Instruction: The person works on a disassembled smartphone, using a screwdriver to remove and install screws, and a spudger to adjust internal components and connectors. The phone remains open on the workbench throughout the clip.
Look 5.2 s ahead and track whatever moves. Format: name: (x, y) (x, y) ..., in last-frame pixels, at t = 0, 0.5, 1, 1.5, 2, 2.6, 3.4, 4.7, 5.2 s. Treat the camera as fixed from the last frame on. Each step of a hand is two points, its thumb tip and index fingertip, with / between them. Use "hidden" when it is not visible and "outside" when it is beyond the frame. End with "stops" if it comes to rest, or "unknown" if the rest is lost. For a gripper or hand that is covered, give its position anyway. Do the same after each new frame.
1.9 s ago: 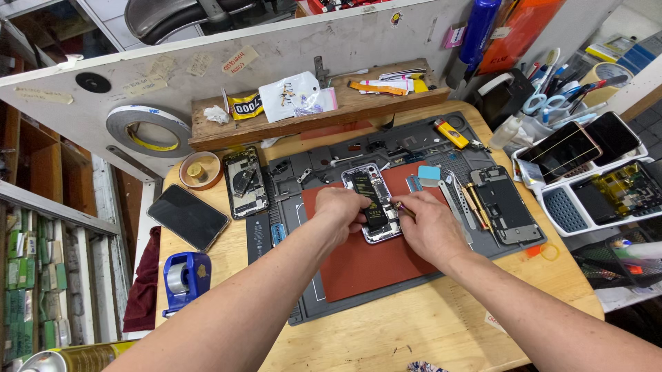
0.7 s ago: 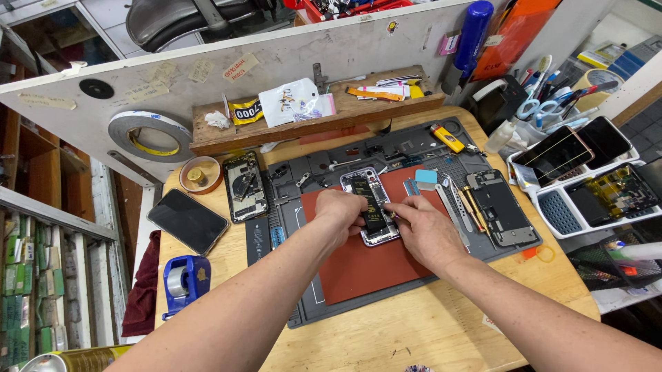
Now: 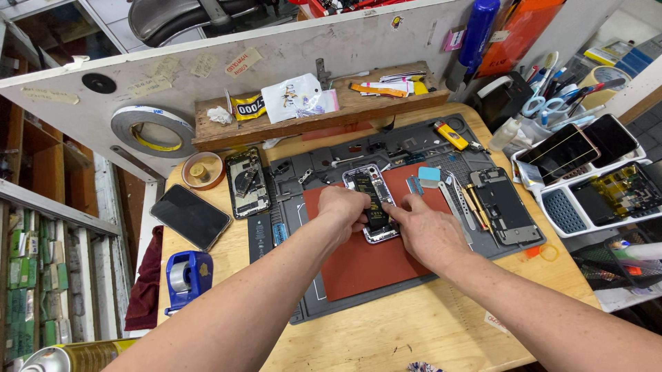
left hand: (367, 201)/(366, 203) (368, 201)/(365, 202) (368, 201)/(364, 201) (369, 201)/(366, 201) (368, 201)/(363, 198) (368, 199)/(364, 198) (369, 202)/(364, 199) (364, 207)/(355, 200) (361, 211)/(350, 203)

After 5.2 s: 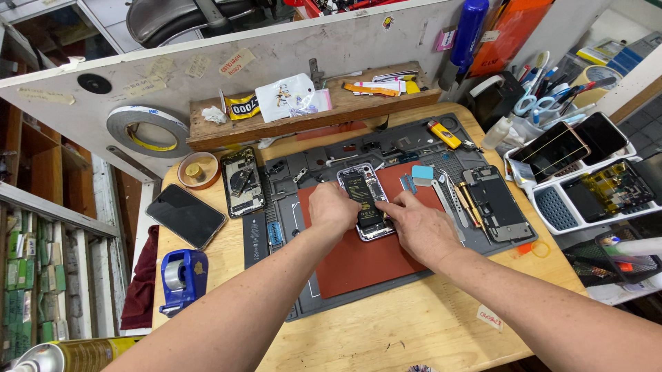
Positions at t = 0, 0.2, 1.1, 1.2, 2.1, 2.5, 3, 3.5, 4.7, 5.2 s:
open smartphone with lilac frame: (366, 202) (366, 202) (367, 197) (371, 199) (354, 219) (354, 209) (360, 211) (361, 214) (353, 213) (365, 221)
brass precision screwdriver: hidden hidden (401, 189) (403, 186) (375, 211) (405, 217) (411, 206) (407, 201) (378, 194) (410, 185)
black phone battery with yellow print: (362, 203) (363, 203) (361, 199) (366, 200) (352, 226) (353, 214) (359, 218) (362, 219) (356, 218) (364, 226)
left hand: (356, 210)/(346, 203) (357, 211)/(345, 201) (365, 188)/(369, 186) (368, 191)/(371, 190) (344, 195)/(348, 195) (335, 188)/(342, 186) (338, 201)/(342, 201) (344, 209)/(344, 209) (346, 209)/(344, 210) (349, 206)/(349, 206)
right hand: (396, 223)/(380, 205) (397, 225)/(380, 206) (385, 197)/(385, 199) (382, 194)/(386, 197) (359, 218)/(359, 214) (382, 226)/(386, 218) (387, 216)/(388, 206) (386, 215)/(390, 203) (372, 204)/(365, 190) (403, 188)/(410, 179)

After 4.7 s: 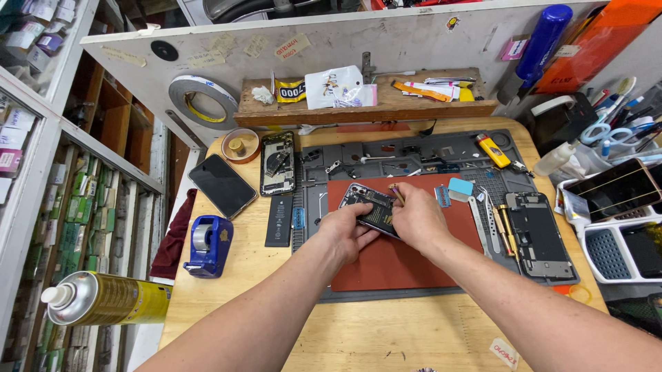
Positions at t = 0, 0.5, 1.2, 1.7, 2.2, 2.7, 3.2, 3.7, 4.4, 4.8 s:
open smartphone with lilac frame: (374, 211) (385, 221) stops
brass precision screwdriver: (398, 195) (430, 190) (412, 209) stops
black phone battery with yellow print: (376, 216) (384, 226) (378, 228) stops
left hand: (369, 205)/(367, 206) (371, 203)/(372, 203) (374, 210)/(356, 210) (372, 207)/(349, 206) (372, 210)/(350, 206) (372, 211)/(351, 208) (370, 213)/(351, 209) (369, 189)/(378, 175) (366, 199)/(384, 193) (366, 202)/(376, 200)
right hand: (395, 205)/(391, 190) (431, 195)/(441, 187) (430, 165)/(433, 153) (416, 153)/(418, 142) (420, 152)/(424, 149) (400, 192)/(404, 191) (392, 200)/(394, 193) (388, 203)/(390, 195) (392, 211)/(389, 199) (397, 217)/(392, 198)

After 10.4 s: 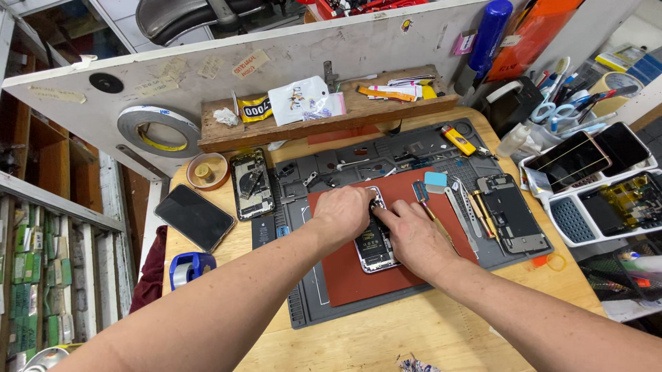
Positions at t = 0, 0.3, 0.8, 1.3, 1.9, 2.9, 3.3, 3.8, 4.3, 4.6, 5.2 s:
small silver metal cover plate: hidden hidden hidden hidden (365, 150) (380, 173) (380, 193) (379, 189) (374, 194) stops
left hand: (361, 211)/(368, 203) (363, 211)/(367, 207) (363, 215)/(368, 207) (362, 214)/(370, 205) (338, 211)/(342, 210) (373, 185)/(376, 182) (380, 199)/(381, 195) (363, 208)/(362, 199) (362, 217)/(374, 197) (363, 210)/(377, 200) (356, 220)/(361, 205)
right hand: (394, 237)/(377, 211) (392, 235)/(378, 212) (390, 232)/(380, 212) (393, 232)/(379, 212) (371, 154)/(370, 148) (391, 174)/(389, 177) (387, 199)/(379, 187) (382, 193)/(381, 181) (383, 199)/(378, 185) (381, 192)/(377, 186) (378, 194)/(379, 190)

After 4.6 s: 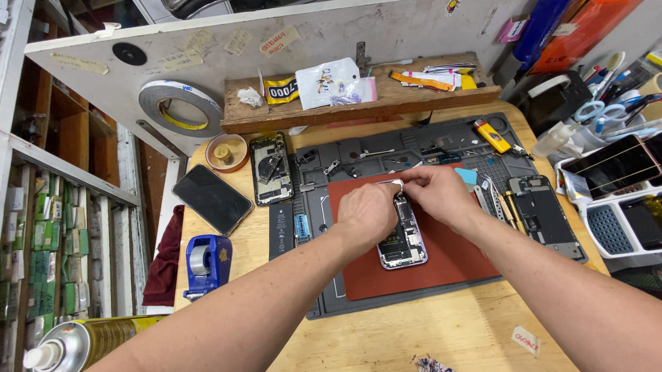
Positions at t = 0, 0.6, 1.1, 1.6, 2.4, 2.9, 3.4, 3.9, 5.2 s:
left hand: (385, 203)/(399, 193) (377, 212)/(382, 198) (377, 218)/(382, 201) (379, 219)/(384, 202) (380, 213)/(384, 195) (389, 211)/(394, 192) (386, 212)/(386, 191) (387, 210)/(388, 189) (389, 202)/(401, 187)
right hand: (404, 186)/(399, 178) (400, 187)/(401, 183) (398, 189)/(401, 182) (397, 187)/(402, 182) (404, 192)/(401, 181) (403, 191)/(402, 181) (401, 196)/(400, 183) (402, 195)/(399, 181) (464, 205)/(468, 203)

